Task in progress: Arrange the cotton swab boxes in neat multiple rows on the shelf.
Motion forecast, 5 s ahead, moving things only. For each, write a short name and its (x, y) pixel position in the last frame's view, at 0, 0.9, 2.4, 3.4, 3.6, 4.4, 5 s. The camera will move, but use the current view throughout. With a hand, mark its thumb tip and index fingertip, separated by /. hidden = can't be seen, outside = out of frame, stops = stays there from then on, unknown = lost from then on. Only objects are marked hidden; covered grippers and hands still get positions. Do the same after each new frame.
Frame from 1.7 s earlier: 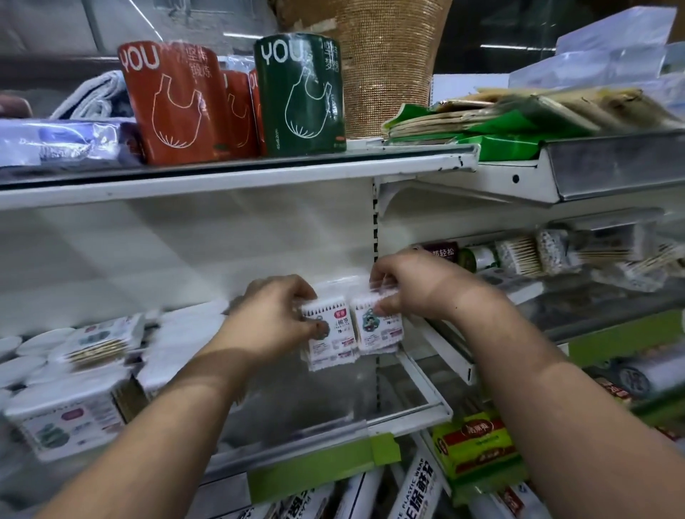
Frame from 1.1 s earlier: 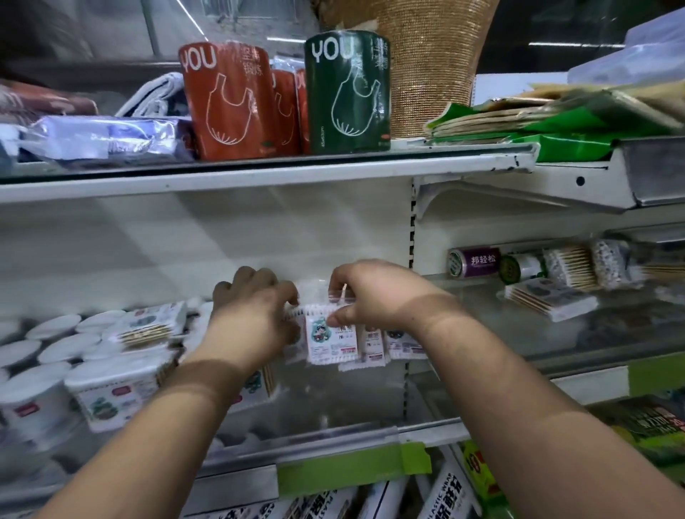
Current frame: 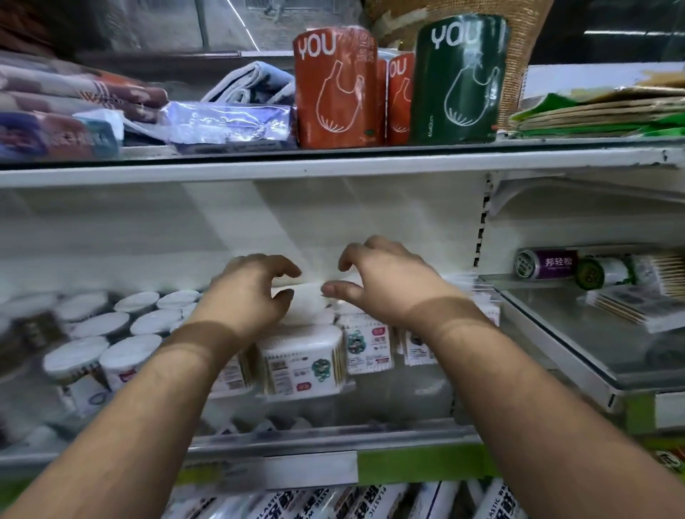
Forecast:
small cotton swab pack: hidden (201, 272) (374, 354) hidden hidden (350, 357) (350, 357)
left hand: (289, 288)/(300, 269) (175, 257)/(180, 238) (392, 330)/(390, 306) (394, 340)/(394, 328) (406, 351)/(418, 333) (607, 383)/(639, 365) outside
right hand: (322, 284)/(339, 263) (198, 274)/(206, 234) (379, 345)/(395, 339) (402, 349)/(402, 351) (416, 338)/(418, 339) (639, 358)/(626, 351) outside

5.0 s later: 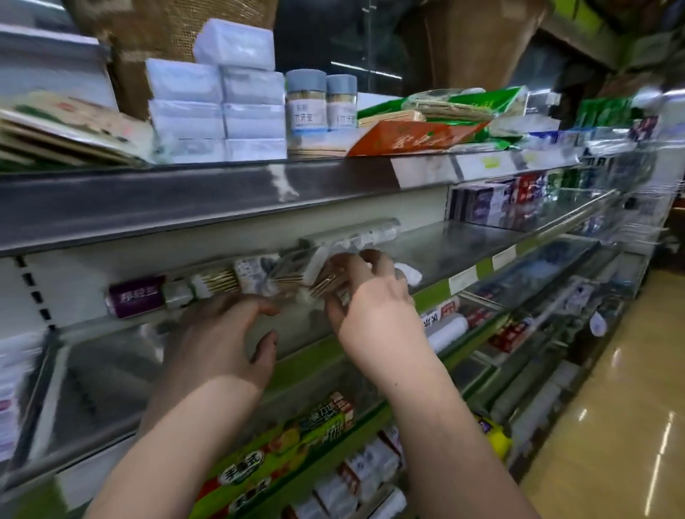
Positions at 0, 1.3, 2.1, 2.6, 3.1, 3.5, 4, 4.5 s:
small cotton swab pack: hidden (311, 274) outside outside outside outside outside outside
small cotton swab pack: (326, 280) (332, 264) (25, 316) outside outside outside outside outside
left hand: (276, 337)/(281, 311) (330, 305)/(292, 259) (34, 367)/outside outside outside outside outside outside
right hand: (331, 297)/(342, 259) (326, 282)/(337, 253) (39, 293)/(10, 272) outside outside outside outside outside

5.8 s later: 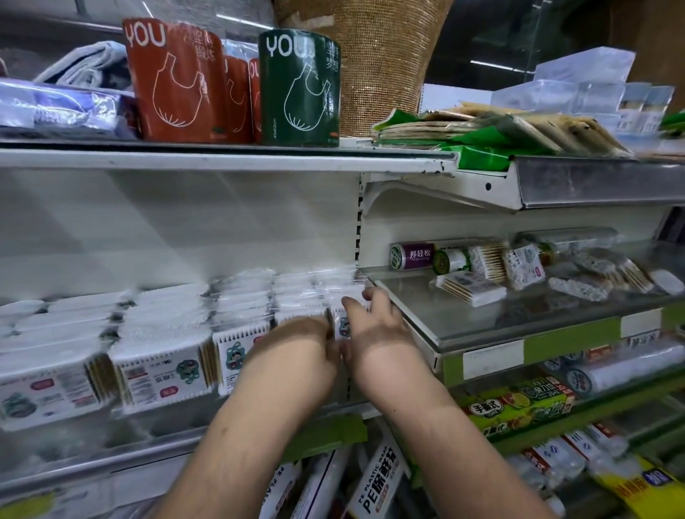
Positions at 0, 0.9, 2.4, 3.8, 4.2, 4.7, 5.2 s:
small cotton swab pack: (345, 318) (363, 329) stops
small cotton swab pack: (471, 288) (471, 288) (474, 291) (508, 263) (496, 260) (490, 279) (515, 266)
small cotton swab pack: (523, 265) (523, 265) (513, 266) (529, 260) (529, 256) (539, 258) (536, 271)
left hand: (338, 338)/(330, 336) (362, 315)/(351, 311) (518, 293)/(491, 267) (581, 283)/(522, 245) (562, 284)/(519, 238) (536, 303)/(523, 242) (568, 275)/(555, 224)
right hand: (351, 340)/(345, 298) (379, 305)/(357, 279) (520, 279)/(537, 235) (543, 277)/(554, 226) (546, 276)/(568, 228) (563, 269)/(582, 245) (565, 264)/(575, 221)

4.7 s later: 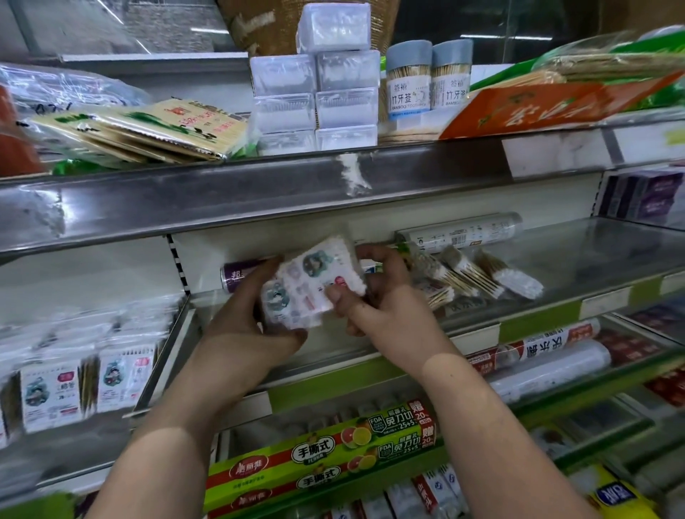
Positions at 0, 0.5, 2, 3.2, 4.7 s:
small cotton swab pack: (287, 302) (289, 290) (56, 411) (11, 430) hidden
small cotton swab pack: (326, 275) (305, 295) (108, 413) (97, 420) (103, 410)
left hand: (308, 334)/(288, 259) (298, 305)/(286, 240) (83, 398)/(84, 348) (76, 436)/(64, 352) (209, 340)/(226, 308)
right hand: (328, 290)/(350, 259) (318, 286)/(336, 229) (95, 389)/(107, 351) (51, 414)/(69, 399) (278, 304)/(262, 295)

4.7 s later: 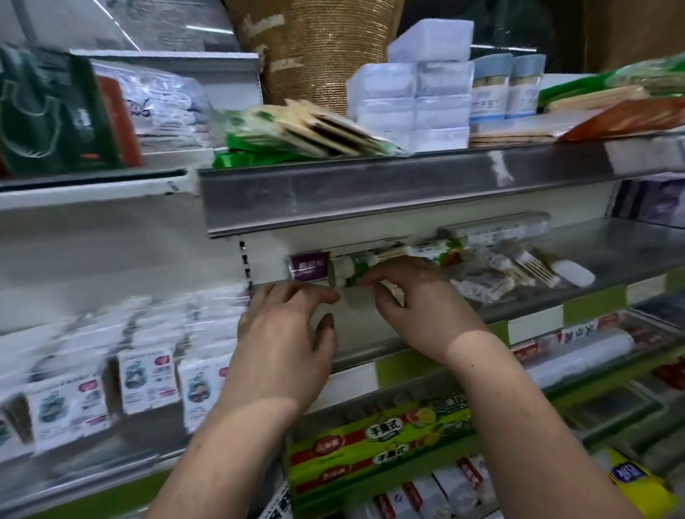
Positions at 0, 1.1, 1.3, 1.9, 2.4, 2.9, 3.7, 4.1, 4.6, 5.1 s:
small cotton swab pack: (401, 269) (401, 269) (417, 257) (419, 278) (414, 296) (394, 276) (399, 282) (412, 279) (396, 272) (249, 296)
small cotton swab pack: (482, 287) (444, 288) (445, 287) (451, 264) (444, 263) (447, 271) (441, 285) (440, 290) (426, 274) (310, 279)
left hand: (327, 319)/(338, 291) (424, 287)/(417, 271) (420, 289)/(429, 271) (430, 274)/(430, 254) (445, 279)/(420, 271) (421, 276)/(379, 241) (423, 289)/(422, 251) (434, 272)/(430, 247) (391, 253)/(406, 227) (252, 306)/(247, 256)
right hand: (377, 288)/(358, 281) (459, 288)/(425, 267) (455, 291)/(434, 274) (466, 253)/(461, 228) (437, 271)/(435, 239) (444, 271)/(451, 235) (431, 285)/(439, 234) (437, 279)/(433, 241) (431, 265)/(429, 219) (319, 264)/(331, 231)

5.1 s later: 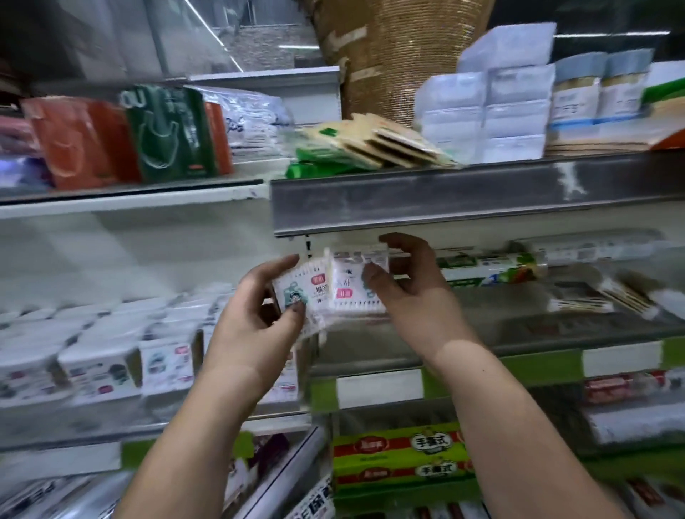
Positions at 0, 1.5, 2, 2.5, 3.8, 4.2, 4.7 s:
small cotton swab pack: (303, 291) (161, 371) (162, 371) (158, 373) (154, 374) (154, 374) hidden
small cotton swab pack: (359, 281) (220, 364) (223, 365) (210, 369) (212, 356) (212, 356) hidden
left hand: (305, 300)/(303, 255) (141, 370)/(147, 337) (140, 370)/(139, 315) (137, 371)/(133, 327) (220, 359)/(232, 330) (390, 353)/(407, 333) (621, 343)/(625, 320)
right hand: (368, 268)/(382, 238) (186, 357)/(180, 327) (203, 344)/(187, 315) (190, 364)/(182, 360) (251, 355)/(249, 343) (432, 347)/(417, 327) (670, 325)/(644, 302)

